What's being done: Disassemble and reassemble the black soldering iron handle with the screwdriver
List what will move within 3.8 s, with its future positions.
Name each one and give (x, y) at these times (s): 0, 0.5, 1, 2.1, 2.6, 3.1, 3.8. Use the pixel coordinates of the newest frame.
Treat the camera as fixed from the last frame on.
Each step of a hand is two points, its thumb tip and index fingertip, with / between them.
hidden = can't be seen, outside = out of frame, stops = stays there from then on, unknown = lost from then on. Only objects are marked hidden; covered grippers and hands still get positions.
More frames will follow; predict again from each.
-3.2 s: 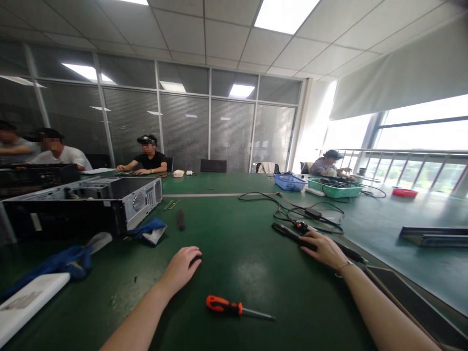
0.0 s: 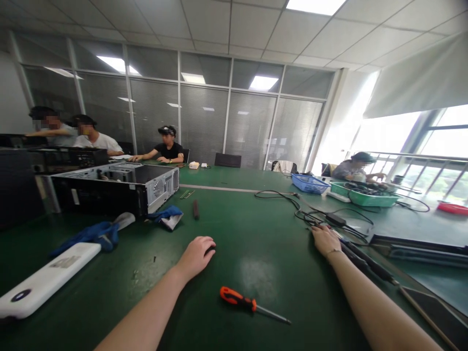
black handle cover shell: (342, 252) (342, 252) (342, 252) (319, 240) (331, 240) (321, 244) (308, 236)
right hand: (317, 236)/(309, 232) (308, 235)/(299, 226) (250, 257)/(237, 247) (324, 246)/(323, 243) (328, 238)/(329, 238) (323, 243)/(328, 245) (318, 246)/(317, 239)

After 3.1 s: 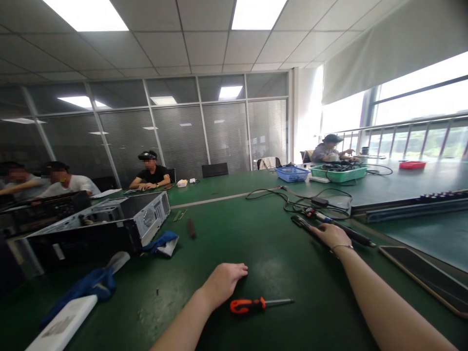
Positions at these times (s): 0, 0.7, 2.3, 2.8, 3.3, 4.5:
black handle cover shell: (312, 230) (299, 226) (239, 265) (241, 266) stops
black corded soldering iron body: (342, 228) (342, 228) (342, 228) (338, 227) (325, 227) (251, 245)
left hand: (240, 277)/(253, 275) (234, 284)/(242, 283) (234, 286)/(239, 279) (221, 268)/(227, 257) (224, 276)/(230, 262) (225, 277)/(231, 263)
right hand: (313, 229)/(319, 229) (310, 233)/(308, 227) (258, 262)/(251, 254) (323, 222)/(331, 220) (323, 232)/(323, 228) (266, 250)/(257, 241)

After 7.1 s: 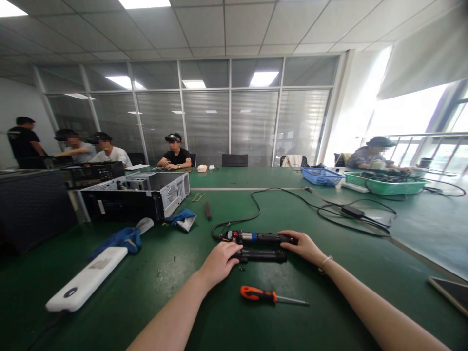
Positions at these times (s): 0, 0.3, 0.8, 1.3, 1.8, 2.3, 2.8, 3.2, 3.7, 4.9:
black handle cover shell: (259, 254) (259, 255) (258, 253) (251, 238) (246, 235) (246, 238) (248, 240) stops
black corded soldering iron body: (265, 237) (265, 237) (263, 237) (261, 242) (254, 239) (253, 241) (255, 243) (256, 242) stops
left hand: (238, 261)/(245, 248) (238, 260)/(245, 248) (236, 258)/(244, 247) (234, 246)/(239, 230) (232, 245)/(232, 228) (233, 247)/(233, 232) (236, 249)/(236, 235) (235, 248)/(234, 232) (233, 250)/(234, 236) (234, 250)/(235, 236)
right hand: (283, 245)/(278, 235) (282, 244)/(278, 234) (277, 248)/(272, 245) (272, 246)/(261, 233) (259, 242)/(250, 232) (258, 244)/(251, 233) (260, 247)/(253, 234) (261, 246)/(257, 232) (262, 248)/(262, 238) (250, 267)/(242, 269)

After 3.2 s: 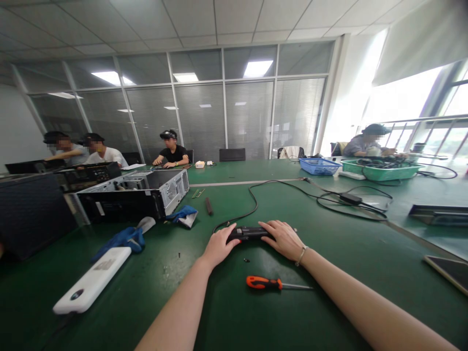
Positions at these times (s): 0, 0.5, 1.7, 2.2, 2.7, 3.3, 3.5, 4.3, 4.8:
tiny black screws: (246, 260) (246, 260) (248, 257) (252, 242) hidden hidden hidden hidden hidden
right hand: (264, 237)/(260, 224) (265, 239)/(265, 230) (255, 258)/(247, 260) (257, 243)/(253, 245) (267, 226)/(266, 228) (248, 227)/(246, 228) (244, 228)/(242, 228) (245, 231)/(243, 232) (245, 232)/(241, 234)

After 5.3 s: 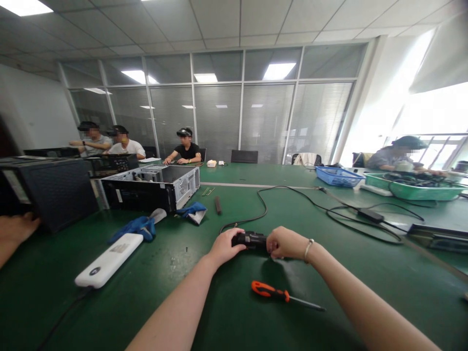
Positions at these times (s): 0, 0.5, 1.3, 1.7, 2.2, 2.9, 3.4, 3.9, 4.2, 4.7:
orange and black screwdriver: (283, 295) (283, 295) (283, 295) (283, 295) (283, 295) (265, 264) (258, 218) (257, 218) stops
right hand: (273, 252)/(269, 254) (267, 253)/(264, 256) (254, 246)/(253, 249) (253, 243)/(251, 246) (256, 252)/(258, 252) (257, 262)/(255, 256) (264, 218)/(260, 203) (261, 221)/(257, 206) (262, 223)/(253, 205) (257, 225)/(252, 206)

